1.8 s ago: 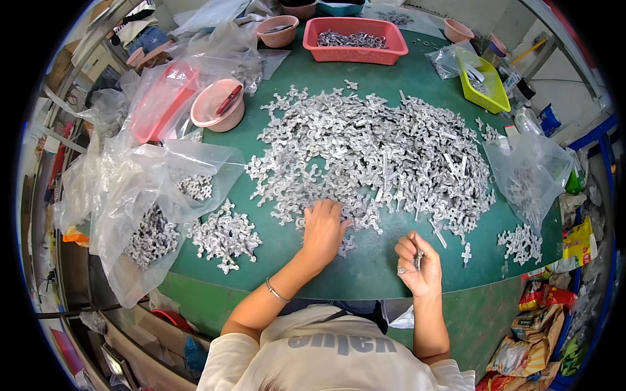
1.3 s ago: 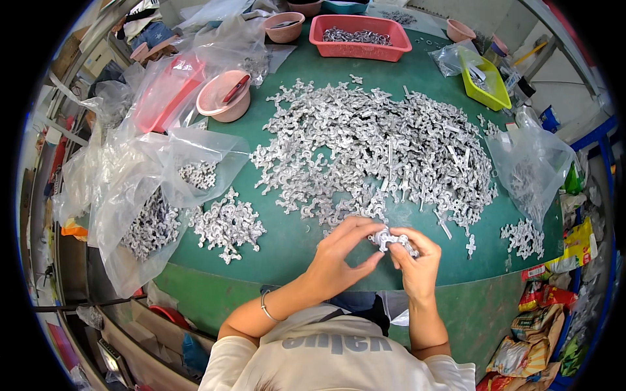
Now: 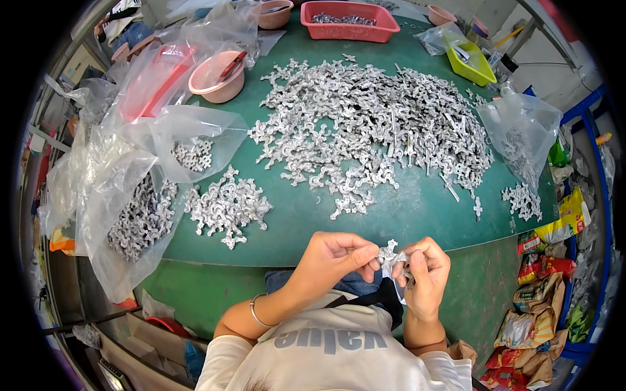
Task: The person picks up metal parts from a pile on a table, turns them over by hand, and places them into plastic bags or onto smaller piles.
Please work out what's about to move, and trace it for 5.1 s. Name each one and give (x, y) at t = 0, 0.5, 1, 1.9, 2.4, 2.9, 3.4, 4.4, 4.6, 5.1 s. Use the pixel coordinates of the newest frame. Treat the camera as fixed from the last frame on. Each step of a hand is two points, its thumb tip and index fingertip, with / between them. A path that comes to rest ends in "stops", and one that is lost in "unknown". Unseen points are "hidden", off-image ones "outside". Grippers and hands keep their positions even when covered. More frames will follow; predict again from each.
silver metal cross: (390, 256) (387, 256) (386, 258) (379, 264) (392, 267) (401, 268) (402, 283) (407, 274) stops
handful of small metal parts: (409, 273) (405, 278) (403, 279) (410, 285) (410, 290) (410, 295) (428, 277) (434, 273) stops
left hand: (371, 249)/(376, 256) (370, 244)/(375, 257) (366, 245)/(374, 256) (362, 261)/(370, 248) (376, 257)/(387, 245) (389, 259)/(401, 247) (393, 282)/(405, 260) (391, 298)/(406, 256) (390, 300)/(404, 256) (387, 294)/(401, 257)
right hand: (414, 251)/(404, 257) (415, 263)/(400, 259) (418, 269)/(397, 260) (381, 284)/(392, 271) (380, 294)/(398, 282) (380, 294)/(404, 286) (415, 282)/(417, 253) (423, 271)/(414, 258) (423, 269)/(413, 256) (422, 270)/(409, 255)

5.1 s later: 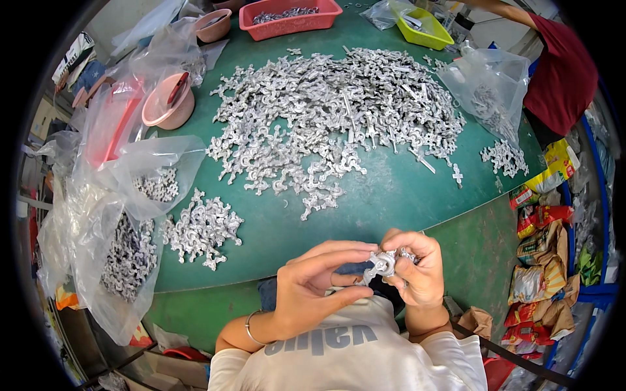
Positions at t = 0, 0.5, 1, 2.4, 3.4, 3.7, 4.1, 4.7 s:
silver metal cross: (380, 265) (381, 264) (377, 246) (365, 235) (375, 246) (376, 246) (386, 255) (389, 264)
handful of small metal parts: (409, 257) (410, 253) (390, 261) (403, 240) (393, 261) (392, 260) hidden hidden
left hand: (365, 291)/(371, 252) (358, 276)/(371, 259) (358, 255)/(374, 261) (350, 248)/(352, 226) (348, 256)/(356, 252) (347, 254)/(358, 252) (364, 272)/(373, 265) (371, 285)/(380, 277)
right hand: (397, 260)/(382, 246) (401, 251)/(391, 247) (395, 225)/(378, 231) (378, 234)/(375, 224) (393, 229)/(387, 240) (396, 228)/(385, 235) (400, 228)/(384, 235) (400, 232)/(387, 245)

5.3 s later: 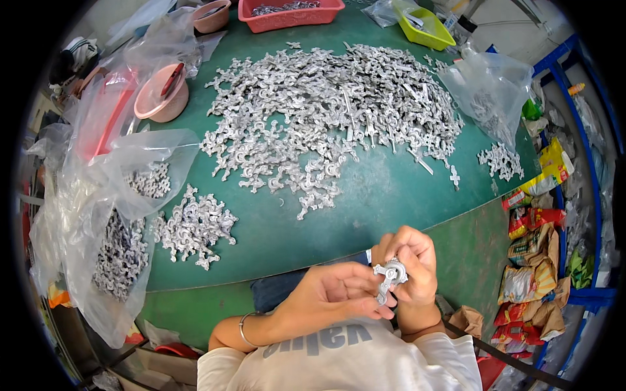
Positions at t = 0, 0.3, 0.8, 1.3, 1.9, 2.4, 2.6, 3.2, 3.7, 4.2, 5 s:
silver metal cross: (390, 277) (399, 294) (388, 277) (375, 284) (381, 284) (371, 257) (368, 249) (386, 263) (388, 265) (257, 218) hidden
handful of small metal parts: hidden (415, 262) (421, 268) hidden hidden (404, 257) (408, 269) (424, 281) (413, 237) (404, 208) (394, 230)
left hand: (372, 290)/(386, 288) (377, 286)/(394, 299) (370, 288)/(384, 259) (372, 323)/(372, 265) (366, 322)/(372, 268) (356, 276)/(354, 258) (356, 273)/(349, 248) (366, 276)/(376, 242) (366, 279)/(379, 244) (247, 228)/(244, 207) (326, 239)/(322, 205)
right hand: (402, 249)/(389, 258) (397, 263)/(387, 273) (407, 262)/(396, 257) (394, 254)/(384, 260) (385, 254)/(378, 261) (399, 251)/(394, 221) (370, 271)/(383, 247) (394, 285)/(404, 269) (384, 300)/(399, 278) (382, 203)/(383, 192) (371, 221)/(374, 212)

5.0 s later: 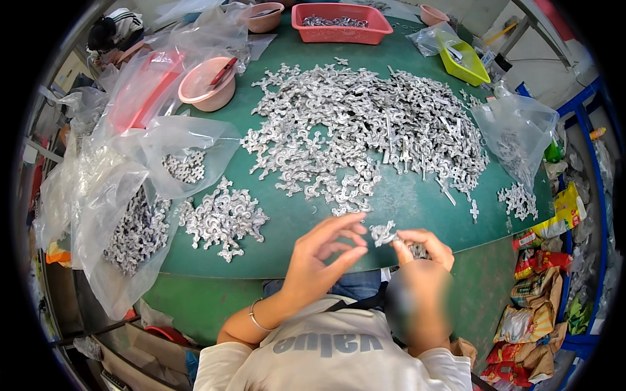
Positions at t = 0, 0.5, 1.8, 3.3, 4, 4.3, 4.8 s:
handful of small metal parts: (417, 251) (417, 280) (419, 290) hidden (432, 208) (419, 246) (427, 256)
silver metal cross: (383, 234) (378, 270) (384, 273) hidden hidden hidden hidden
silver metal cross: hidden hidden hidden hidden (410, 203) (394, 241) (394, 256)
left hand: (357, 250)/(359, 218) (360, 262)/(371, 248) (359, 272)/(371, 258) (345, 230)/(350, 206) (353, 244)/(357, 217) (377, 259)/(383, 235) (371, 261)/(379, 258)
right hand: (397, 240)/(402, 233) (395, 277)/(392, 275) (390, 282)/(404, 269) (425, 162)/(424, 149) (414, 210)/(411, 193) (393, 252)/(395, 225) (410, 247)/(399, 250)

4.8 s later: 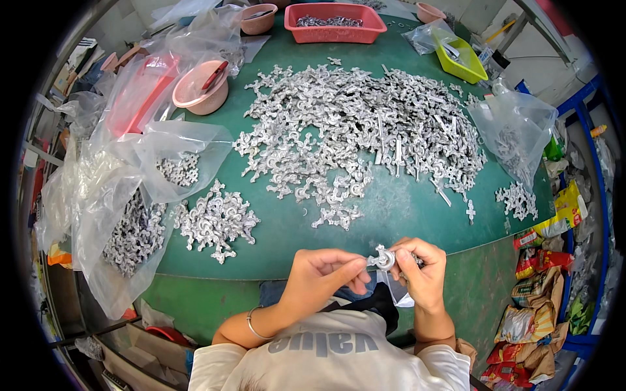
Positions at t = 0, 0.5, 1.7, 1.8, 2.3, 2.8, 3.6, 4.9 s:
handful of small metal parts: (416, 260) (414, 264) (420, 261) (420, 263) (421, 263) (418, 261) (415, 260) (407, 271)
left hand: (357, 264)/(366, 261) (358, 262)/(371, 267) (363, 280)/(368, 262) (363, 280)/(369, 263) (364, 283)/(368, 265) (365, 288)/(369, 270) (369, 293)/(373, 276) (357, 269)/(369, 275)

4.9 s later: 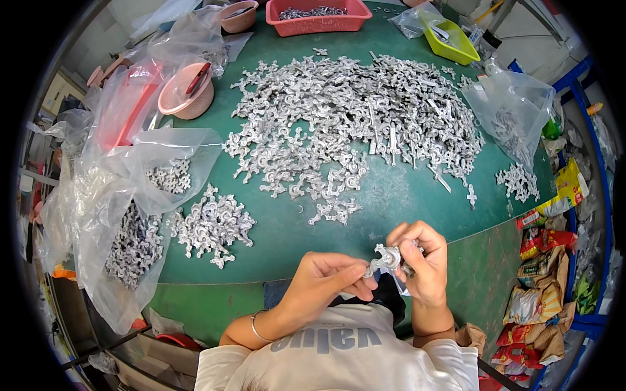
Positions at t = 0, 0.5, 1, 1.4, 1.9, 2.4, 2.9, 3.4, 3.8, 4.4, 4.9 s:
handful of small metal parts: (409, 266) (403, 261) (406, 239) (403, 242) (412, 257) (415, 271) (422, 275) (400, 245) (412, 247) (427, 250) (403, 277)
silver metal cross: hidden hidden hidden (369, 221) (382, 238) (378, 250) (382, 258) (267, 221) hidden hidden hidden
left hand: (357, 266)/(370, 271) (363, 265)/(373, 260) (354, 220)/(353, 199) (358, 220)/(358, 208) (369, 247)/(370, 223) (359, 256)/(364, 240) (358, 261)/(364, 243) (256, 235)/(253, 224) (239, 238)/(231, 224) (340, 250)/(339, 229) (336, 246)/(338, 226)
right hand: (403, 243)/(400, 249) (401, 231)/(396, 239) (416, 206)/(410, 220) (395, 231)/(389, 214) (387, 254)/(392, 244) (391, 262)/(401, 247) (392, 270)/(404, 253) (378, 246)/(379, 232) (355, 221)/(356, 212) (416, 244)/(415, 247) (410, 267)/(408, 269)

